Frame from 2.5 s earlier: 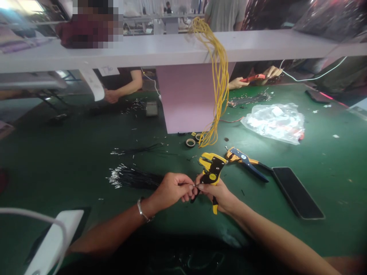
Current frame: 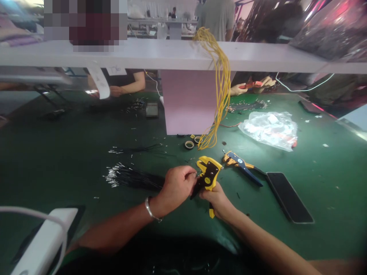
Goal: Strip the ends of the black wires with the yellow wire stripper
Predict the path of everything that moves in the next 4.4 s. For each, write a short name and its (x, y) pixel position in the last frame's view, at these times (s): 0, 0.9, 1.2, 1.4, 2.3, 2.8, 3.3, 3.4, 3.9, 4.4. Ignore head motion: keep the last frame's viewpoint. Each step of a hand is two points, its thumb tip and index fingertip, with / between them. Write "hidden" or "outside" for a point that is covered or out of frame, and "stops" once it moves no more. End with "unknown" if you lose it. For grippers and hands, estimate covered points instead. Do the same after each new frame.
right hand: (202, 197)/(196, 190) (201, 195)/(202, 192) (201, 194)/(202, 194) (201, 193)/(201, 192) (196, 188)/(199, 190) (195, 185)/(199, 192) (193, 183)/(198, 192) (194, 182)/(197, 189) (192, 195)/(191, 192) (196, 199)/(193, 199)

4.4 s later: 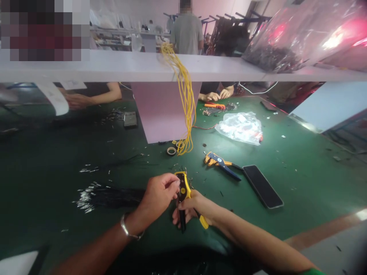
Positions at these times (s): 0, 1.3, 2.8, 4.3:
yellow and black wire stripper: (183, 192) (193, 177) stops
thin black wire: (179, 182) (180, 181) (177, 175) (181, 180)
left hand: (178, 182)/(181, 186) (180, 183)/(181, 188) (179, 174)/(178, 179) (184, 180)/(183, 178)
right hand: (180, 209)/(178, 209) (206, 147)/(207, 149) (205, 120)/(205, 121) unknown

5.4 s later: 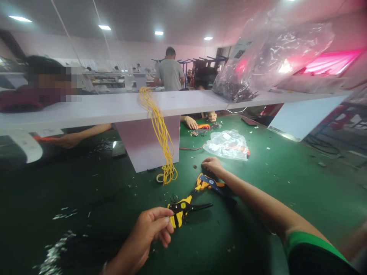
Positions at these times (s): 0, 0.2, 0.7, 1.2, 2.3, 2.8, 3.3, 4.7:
thin black wire: (171, 218) (171, 218) (171, 217) (170, 217) (170, 218) (170, 219) (169, 223) outside
left hand: (173, 219)/(173, 216) (174, 219)/(174, 216) (172, 219)/(173, 216) (170, 220)/(173, 216) (172, 220)/(174, 217) (168, 224)/(172, 218) (168, 223)/(167, 231) outside

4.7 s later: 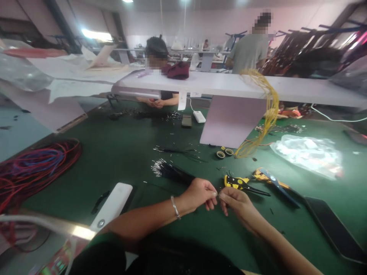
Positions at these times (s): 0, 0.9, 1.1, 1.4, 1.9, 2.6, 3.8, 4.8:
yellow and black wire stripper: (241, 184) (241, 184) (241, 184) (241, 184) (241, 184) (241, 184) (247, 182) (258, 185)
thin black wire: (218, 195) (208, 171) (204, 166) (202, 164) hidden hidden hidden hidden
thin black wire: hidden hidden hidden hidden hidden hidden (179, 148) (209, 177)
left hand: (217, 196)/(217, 196) (205, 169)/(206, 170) (202, 166)/(203, 167) (200, 165)/(202, 165) (254, 213)/(261, 208) (179, 152)/(181, 149) (179, 147)/(180, 146) (210, 178)/(211, 178)
right hand: (220, 194)/(223, 203) (224, 188)/(228, 197) (223, 190)/(228, 199) (222, 193)/(226, 201) (245, 183)/(241, 190) (253, 195)/(241, 179) (250, 187)/(246, 176) (252, 183)/(243, 178)

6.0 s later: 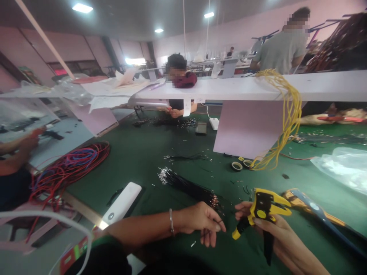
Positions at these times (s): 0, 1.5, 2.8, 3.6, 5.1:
yellow and black wire stripper: (261, 215) (266, 209) (251, 218) (259, 206) (267, 208)
thin black wire: (210, 231) (203, 205) (231, 202) (213, 187) (223, 205)
left hand: (224, 233)/(224, 234) (224, 193)/(223, 195) (248, 198)/(250, 197) (223, 180)/(225, 182) (240, 194)/(243, 194)
right hand: (252, 216)/(242, 206) (257, 207)/(249, 199) (245, 231)/(240, 219) (258, 221)/(254, 200) (266, 224)/(254, 207)

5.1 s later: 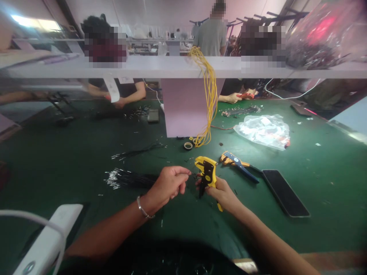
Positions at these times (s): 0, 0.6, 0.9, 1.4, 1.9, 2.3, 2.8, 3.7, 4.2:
yellow and black wire stripper: (208, 178) (206, 179) (205, 179) (202, 182) (201, 181) (201, 179) (201, 176) (201, 175) (209, 170)
thin black wire: (175, 191) (177, 199) (178, 197) (181, 193) (179, 192) (177, 190) (177, 189) (184, 182) (181, 175)
left hand: (187, 175)/(190, 174) (191, 187)/(197, 184) (192, 189)/(198, 183) (189, 188)/(197, 183) (187, 188)/(197, 182) (185, 187)/(195, 180) (185, 185)/(194, 179) (185, 182)/(193, 175) (183, 172)/(186, 172)
right hand: (208, 192)/(199, 181) (207, 189)/(200, 186) (207, 192)/(201, 187) (204, 194)/(200, 187) (201, 189)/(201, 187) (200, 187)/(199, 185) (199, 183)/(199, 183) (195, 178)/(198, 182) (198, 176)/(201, 175)

